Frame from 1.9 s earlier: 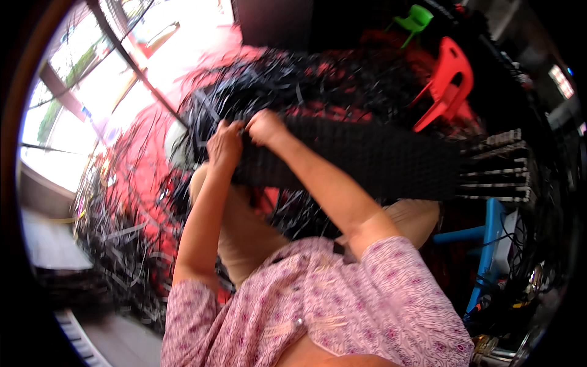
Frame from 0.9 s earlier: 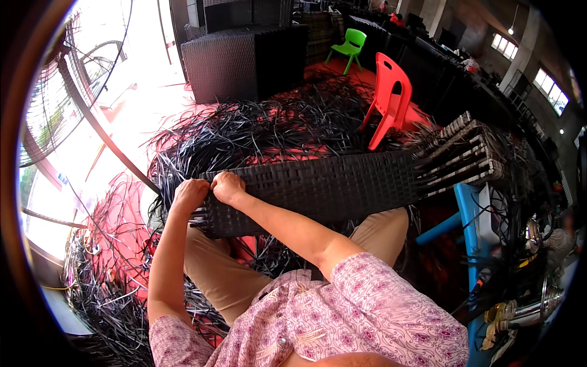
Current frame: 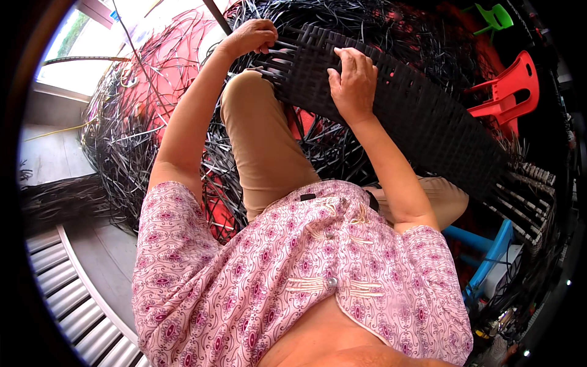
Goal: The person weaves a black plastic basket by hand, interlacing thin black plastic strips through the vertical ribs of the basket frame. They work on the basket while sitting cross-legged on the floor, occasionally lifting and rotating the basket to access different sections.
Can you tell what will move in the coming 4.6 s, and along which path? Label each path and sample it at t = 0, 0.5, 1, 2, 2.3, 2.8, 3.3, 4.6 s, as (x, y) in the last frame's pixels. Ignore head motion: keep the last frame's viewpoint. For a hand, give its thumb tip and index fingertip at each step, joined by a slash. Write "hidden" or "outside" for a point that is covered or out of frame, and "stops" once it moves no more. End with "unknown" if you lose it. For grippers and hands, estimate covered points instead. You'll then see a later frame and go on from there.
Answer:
black woven plastic basket panel: (396, 106) (400, 109) (415, 117) (417, 121) (414, 123) (418, 123) (417, 119) (414, 119)
left hand: (273, 36)/(274, 39) (284, 35)/(282, 35) (276, 34)/(267, 44) (261, 38)/(263, 38) stops
right hand: (331, 70)/(337, 50) (333, 85)/(341, 68) (364, 91)/(376, 78) (499, 172)/(500, 175) (497, 175)/(501, 174) (503, 172)/(502, 170) (507, 162)/(507, 163) (479, 153)/(483, 151)

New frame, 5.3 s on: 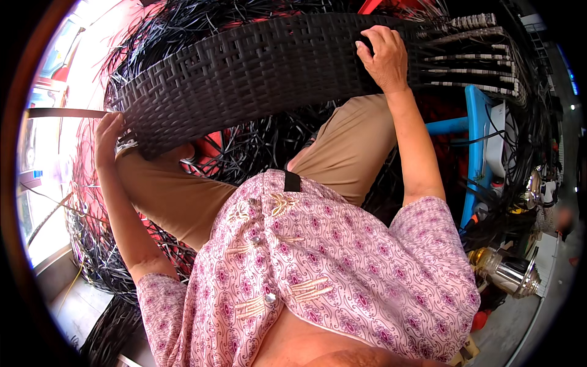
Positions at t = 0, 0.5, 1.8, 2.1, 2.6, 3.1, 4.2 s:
black woven plastic basket panel: (266, 68) (265, 69) (264, 70) (263, 72) (268, 72) (264, 70) (255, 77)
left hand: (118, 118)/(122, 117) (118, 117)/(122, 117) (110, 112)/(107, 112) (289, 59)/(293, 43) (314, 54)/(315, 40) (313, 59)/(311, 34) (311, 84)/(307, 62)
right hand: (361, 41)/(365, 33) (355, 46)/(354, 35) (330, 48)/(330, 38) (330, 46)/(331, 37) (330, 44)/(328, 30) (328, 45)/(320, 33) (291, 43)/(283, 42)

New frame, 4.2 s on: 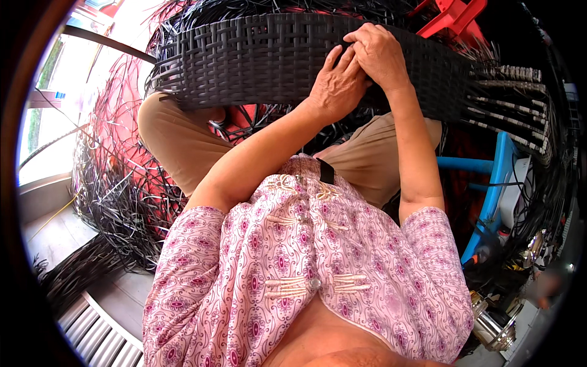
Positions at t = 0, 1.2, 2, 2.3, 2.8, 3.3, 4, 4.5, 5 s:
black woven plastic basket panel: (316, 60) (314, 59) (305, 55) (303, 56) (302, 58) (294, 56) (284, 60) stops
left hand: (366, 84)/(369, 63) (333, 64)/(332, 41) (301, 59)/(295, 38) (299, 58)/(290, 39) (290, 62)/(277, 38) (264, 54)/(247, 36) (237, 60)/(218, 47) (232, 60)/(209, 44) (217, 53)/(198, 41)
right hand: (359, 40)/(352, 37) (353, 45)/(348, 36) (323, 40)/(316, 38) (313, 38)/(301, 32) (310, 42)/(301, 36) stops

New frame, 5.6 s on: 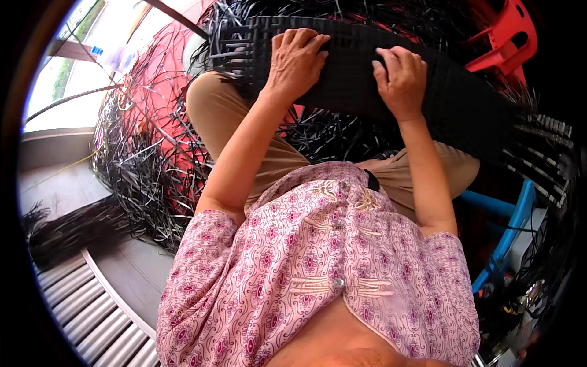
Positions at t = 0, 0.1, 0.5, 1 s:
black woven plastic basket panel: (371, 73) (381, 76) (403, 80) (414, 84)
right hand: (385, 62)/(388, 51) (385, 64)/(388, 55) (400, 71)/(405, 61) (457, 93)/(468, 79)

